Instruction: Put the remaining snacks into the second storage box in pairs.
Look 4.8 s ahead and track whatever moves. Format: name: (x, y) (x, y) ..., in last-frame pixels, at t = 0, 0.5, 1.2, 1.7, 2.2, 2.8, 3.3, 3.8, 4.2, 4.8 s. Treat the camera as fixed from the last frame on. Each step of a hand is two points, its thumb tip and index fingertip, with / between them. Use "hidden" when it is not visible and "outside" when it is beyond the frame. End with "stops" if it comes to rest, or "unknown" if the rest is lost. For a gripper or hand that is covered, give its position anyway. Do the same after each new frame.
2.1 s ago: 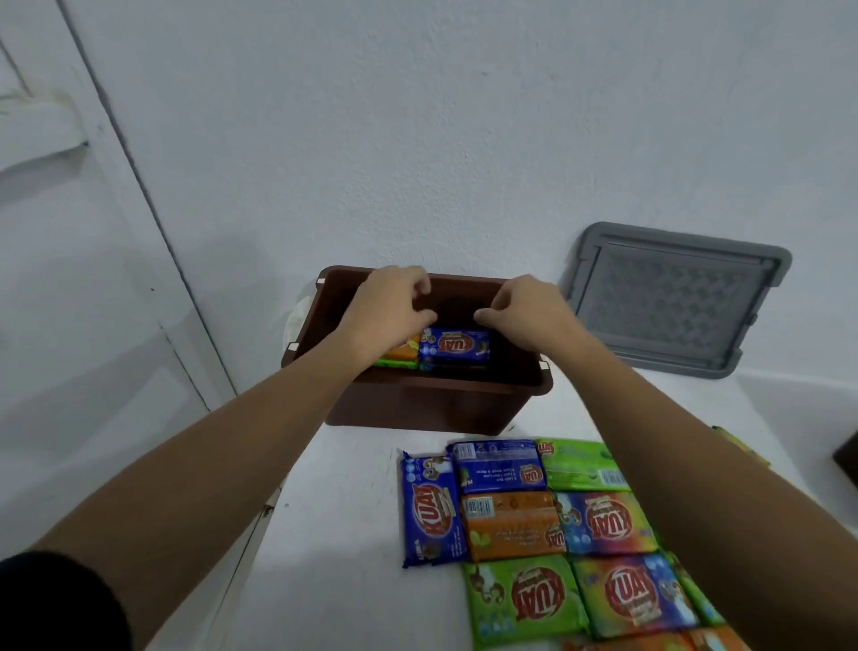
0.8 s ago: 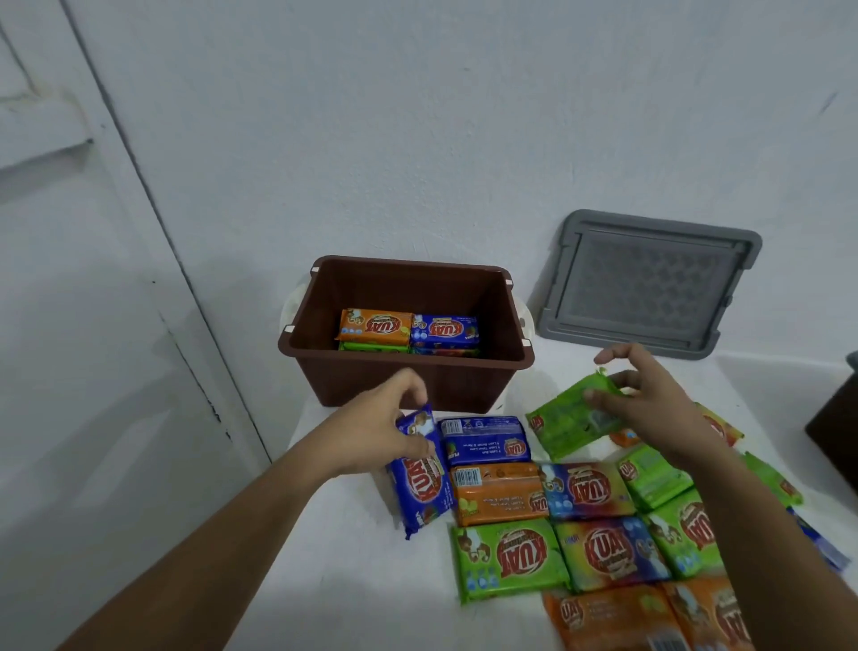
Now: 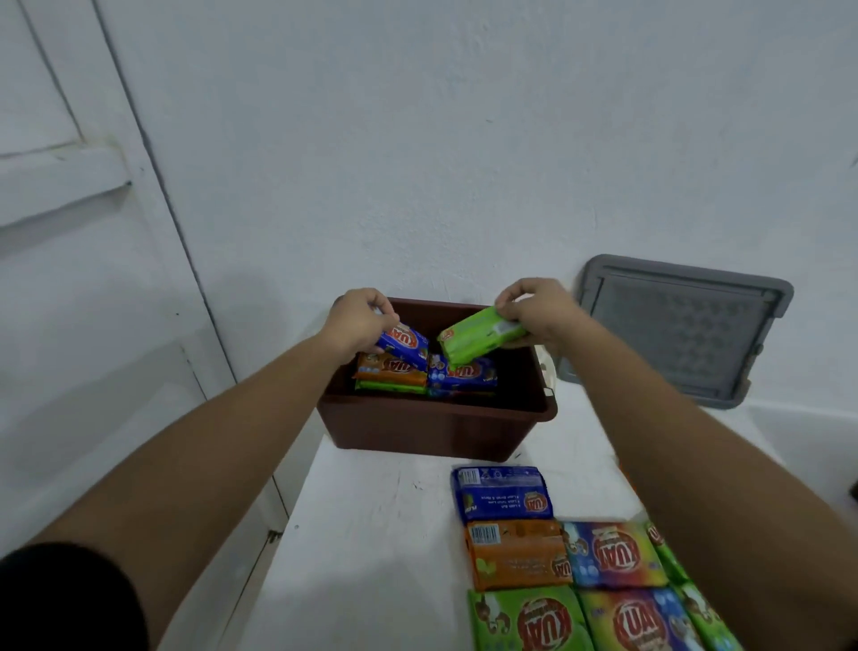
blue snack pack: (402, 345) (406, 353) (411, 357) (394, 370) stops
green snack pack: (479, 336) (450, 356) (451, 358) (465, 373) stops
blue snack pack: (503, 493) (503, 493) (503, 493) (503, 493) (505, 491) (518, 500) (473, 421) (400, 332) (405, 347) (407, 350)
rainbow snack pack: (614, 553) (614, 553) (614, 553) (614, 553) (611, 558) (625, 560) (609, 442) (471, 339) (456, 350) (454, 352)
left hand: (399, 314)/(393, 316) (411, 357)/(389, 334) (409, 353)/(392, 340) (498, 451)/(489, 453) (485, 480)/(462, 462) (507, 498)/(505, 472) (440, 378)/(441, 370) (381, 298)/(378, 301) (408, 337)/(383, 326) (413, 348)/(385, 332)
right hand: (498, 312)/(499, 311) (456, 355)/(477, 344) (465, 358)/(478, 353) (558, 394)/(554, 384) (604, 540)/(621, 524) (659, 560)/(651, 531) (637, 412)/(628, 413) (481, 345)/(486, 325) (477, 340)/(477, 330) (463, 350)/(485, 337)

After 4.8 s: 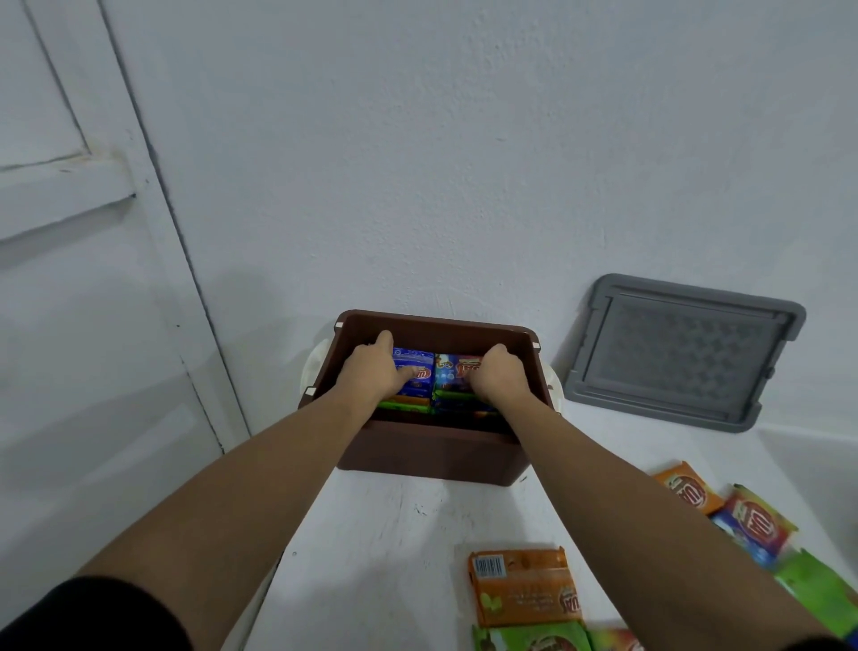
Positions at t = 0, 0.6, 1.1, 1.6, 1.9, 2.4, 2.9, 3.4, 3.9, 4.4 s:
rainbow snack pack: (460, 372) (474, 384) stops
orange snack pack: (523, 585) (523, 585) (530, 583) (534, 593) (526, 571) (487, 459) (418, 355) (409, 354) stops
rainbow snack pack: (614, 640) (614, 640) outside outside (632, 611) (622, 458) (492, 351) (462, 361) stops
left hand: (417, 367)/(389, 350) (507, 419)/(498, 413) (518, 574)/(506, 552) (529, 590)/(523, 563) (512, 539)/(511, 525) (457, 411)/(459, 410) (402, 321)/(399, 327) (421, 363)/(398, 336) (421, 363)/(401, 344) (428, 376)/(402, 341)
right hand: (469, 369)/(491, 356) (533, 375)/(526, 383) (656, 646)/(641, 592) outside/(680, 638) (650, 596)/(661, 580) (657, 437)/(643, 442) (503, 340)/(507, 333) (461, 361)/(471, 350) (466, 354)/(474, 346) (461, 366)/(472, 349)

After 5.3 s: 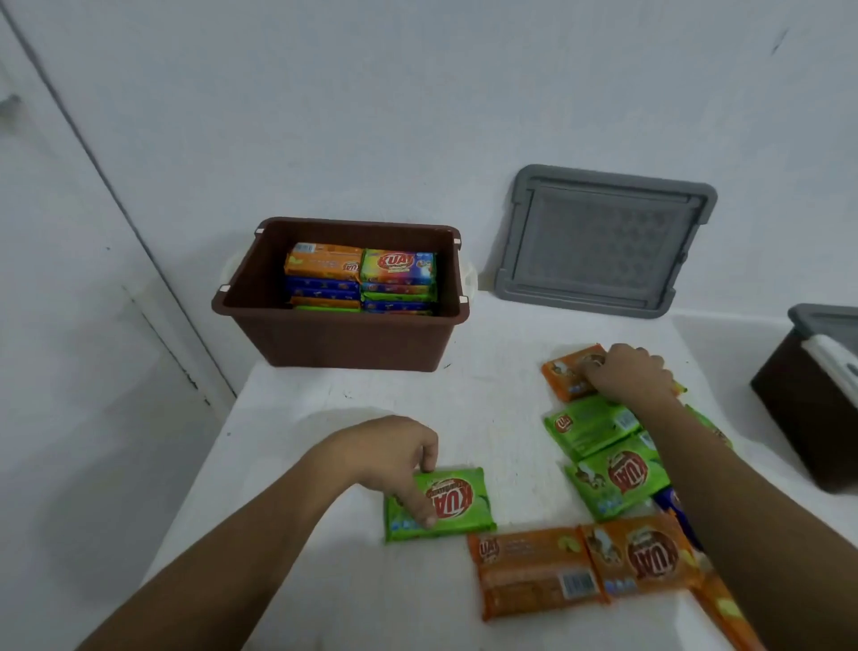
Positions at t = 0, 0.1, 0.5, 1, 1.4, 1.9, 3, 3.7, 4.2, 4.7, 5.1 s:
green snack pack: (438, 502) (438, 502) (441, 473) (423, 384) (346, 270) (339, 314) (344, 317) (317, 314) stops
orange snack pack: (575, 372) (577, 372) (569, 374) (565, 347) (475, 246) (387, 300) (384, 308) (403, 313) (403, 313) hidden hidden
green snack pack: (591, 424) (591, 424) (591, 424) (591, 424) (591, 424) (591, 424) (591, 424) (601, 421) (601, 410) (451, 267) (328, 276)
rainbow snack pack: (677, 389) (677, 389) (677, 389) (677, 389) (677, 389) (677, 389) hidden (639, 389) (659, 390) (559, 275) (409, 280)
left hand: (433, 522)/(431, 470) (427, 523)/(429, 472) (433, 468)/(441, 442) (403, 353)/(403, 343) (326, 221)/(323, 228) (334, 295)/(330, 289) (323, 304)/(312, 301) (583, 408)/(551, 393) (583, 410)/(576, 392) (433, 238)/(426, 235) (325, 256)/(310, 250)
right hand: (584, 361)/(613, 362) (582, 359)/(618, 363) (562, 371)/(589, 370) (569, 331)/(575, 300) (485, 231)/(499, 210) (386, 279)/(388, 276) (392, 289)/(405, 283) (648, 377)/(660, 384) (673, 386)/(677, 373) (580, 262)/(579, 243) (415, 267)/(417, 253)

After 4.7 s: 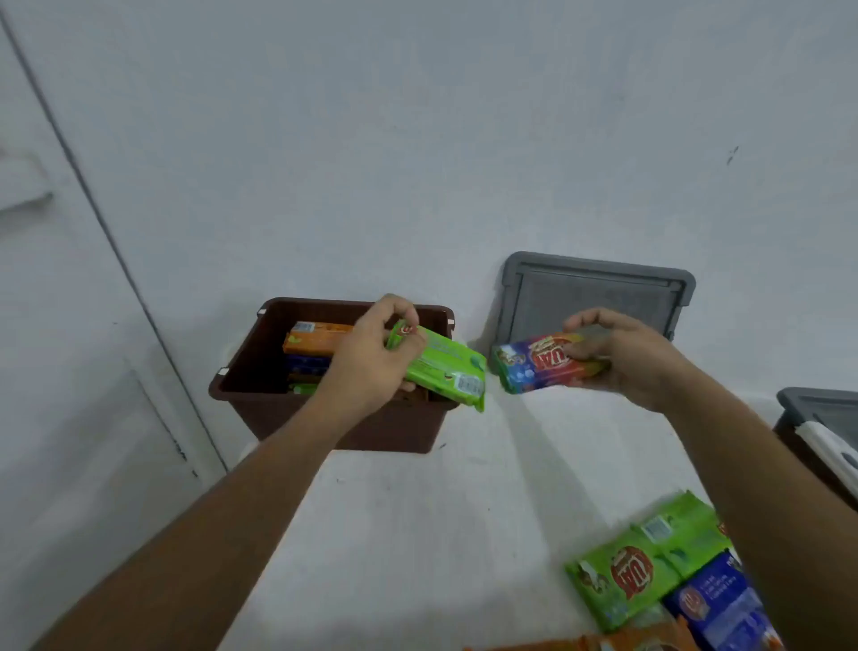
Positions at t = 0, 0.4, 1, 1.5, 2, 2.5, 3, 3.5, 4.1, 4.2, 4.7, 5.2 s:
green snack pack: (440, 365) (323, 361) (326, 382) (330, 385) (335, 389) (335, 389) (335, 389) (335, 389) hidden hidden hidden hidden
rainbow snack pack: (547, 361) (401, 362) (376, 388) (374, 387) (393, 390) (393, 390) (393, 390) (393, 390) hidden hidden hidden hidden
green snack pack: (622, 576) (622, 576) (622, 576) (622, 576) (622, 576) (629, 572) (593, 531) (402, 342) (327, 377) (326, 380) (335, 385) (306, 383)
green snack pack: (685, 532) (685, 532) (685, 532) (685, 532) (685, 532) (681, 530) (675, 501) (512, 351) (379, 377) (376, 379) (373, 384) (390, 384)
left hand: (424, 330)/(418, 328) (322, 338)/(308, 333) (324, 396)/(302, 375) (312, 379)/(301, 371) (525, 421)/(518, 422) (632, 592)/(596, 541) (592, 518)/(588, 486) (390, 318)/(369, 301) (313, 361)/(294, 347) (325, 374)/(299, 360) (325, 391)/(302, 370) (404, 362)/(399, 365)
right hand: (566, 350)/(564, 332) (409, 349)/(410, 337) (392, 371)/(403, 360) (384, 382)/(396, 369) (565, 406)/(563, 414) (680, 509)/(710, 534) (678, 474)/(688, 452) (531, 341)/(537, 331) (403, 354)/(408, 348) (395, 366)/(405, 353) (391, 378)/(401, 368) (463, 355)/(453, 362)

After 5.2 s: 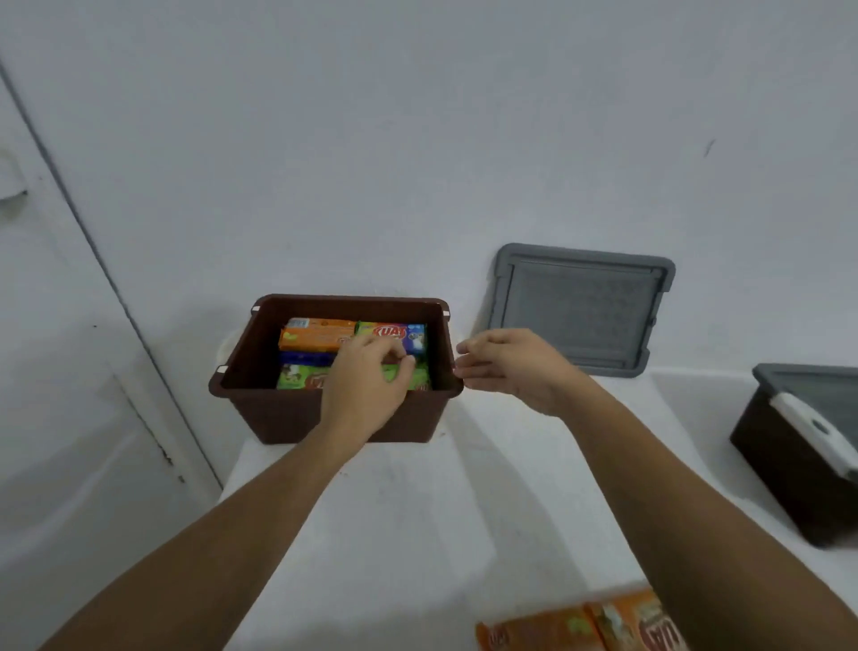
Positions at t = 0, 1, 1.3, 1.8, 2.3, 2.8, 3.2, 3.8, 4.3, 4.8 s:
orange snack pack: (641, 623) (673, 637) (648, 579) (427, 359) (323, 365) (325, 371) (328, 374) (311, 376) stops
blue snack pack: (723, 561) (722, 568) (723, 545) (560, 372) (393, 358) (377, 372) (381, 373) (392, 378) stops
orange snack pack: (540, 632) (540, 632) (540, 632) (540, 632) (540, 632) (540, 632) (540, 632) (540, 632) outside (528, 572)
orange snack pack: outside outside outside outside outside outside outside outside outside (662, 574)
left hand: (410, 355)/(404, 358) (674, 643)/(663, 595) (650, 565)/(646, 528) (410, 336)/(395, 324) (314, 344)/(303, 336) (338, 380)/(307, 358) (337, 376)/(303, 362) (587, 507)/(582, 496) outside/(603, 641) (565, 536)/(567, 511)
right hand: (467, 345)/(457, 353) (708, 546)/(732, 532) (708, 517)/(723, 496) (569, 364)/(578, 363) (399, 346)/(409, 333) (390, 370)/(406, 345) (396, 360)/(412, 338) (621, 489)/(630, 480) (770, 626)/(757, 590) (663, 549)/(664, 520)

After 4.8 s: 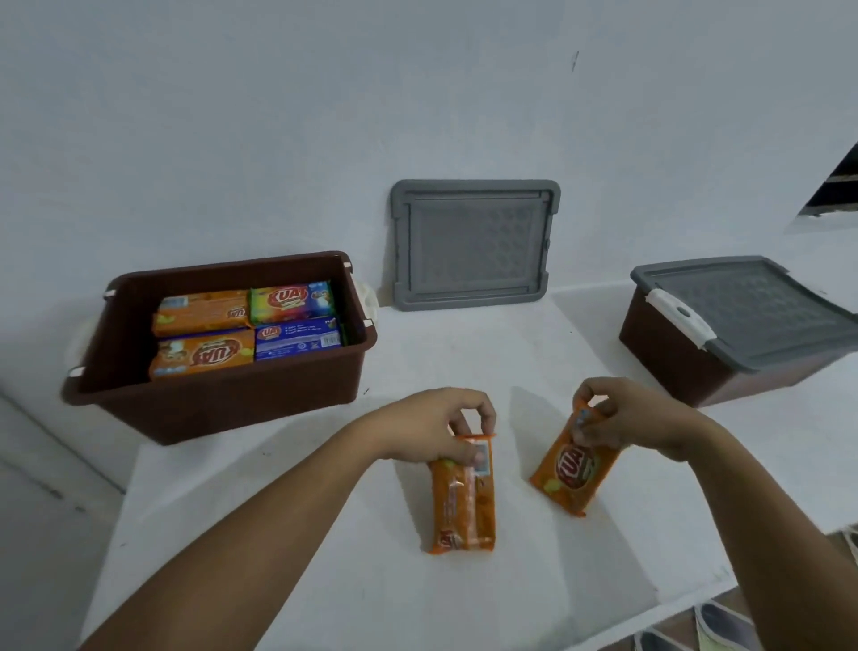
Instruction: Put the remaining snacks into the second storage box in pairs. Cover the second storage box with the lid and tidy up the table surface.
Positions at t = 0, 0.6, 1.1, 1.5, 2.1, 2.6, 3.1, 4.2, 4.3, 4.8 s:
orange snack pack: (463, 493) (231, 304) (196, 340) (207, 345) (217, 345) (200, 339) (200, 339) hidden hidden hidden
orange snack pack: (576, 460) (392, 303) (294, 324) (290, 332) (290, 329) (294, 330) (294, 330) hidden hidden hidden
gray plastic box lid: (473, 244) (473, 244) (473, 244) (473, 244) (473, 244) (473, 244) (487, 232) (232, 309) stops
left hand: (491, 452)/(490, 429) (201, 274)/(187, 272) (191, 317)/(166, 316) (225, 342)/(185, 319) (239, 317)/(210, 287) (434, 260)/(404, 226) (422, 245)/(390, 211) (140, 311)/(105, 332) (123, 316)/(109, 337) (119, 316)/(87, 323)
right hand: (574, 440)/(572, 415) (398, 288)/(413, 275) (287, 299)/(300, 284) (275, 329)/(297, 300) (301, 302)/(301, 294) (521, 248)/(518, 245) (541, 252)/(555, 232) (330, 283)/(354, 284) (333, 290)/(357, 292) (337, 285)/(347, 284)

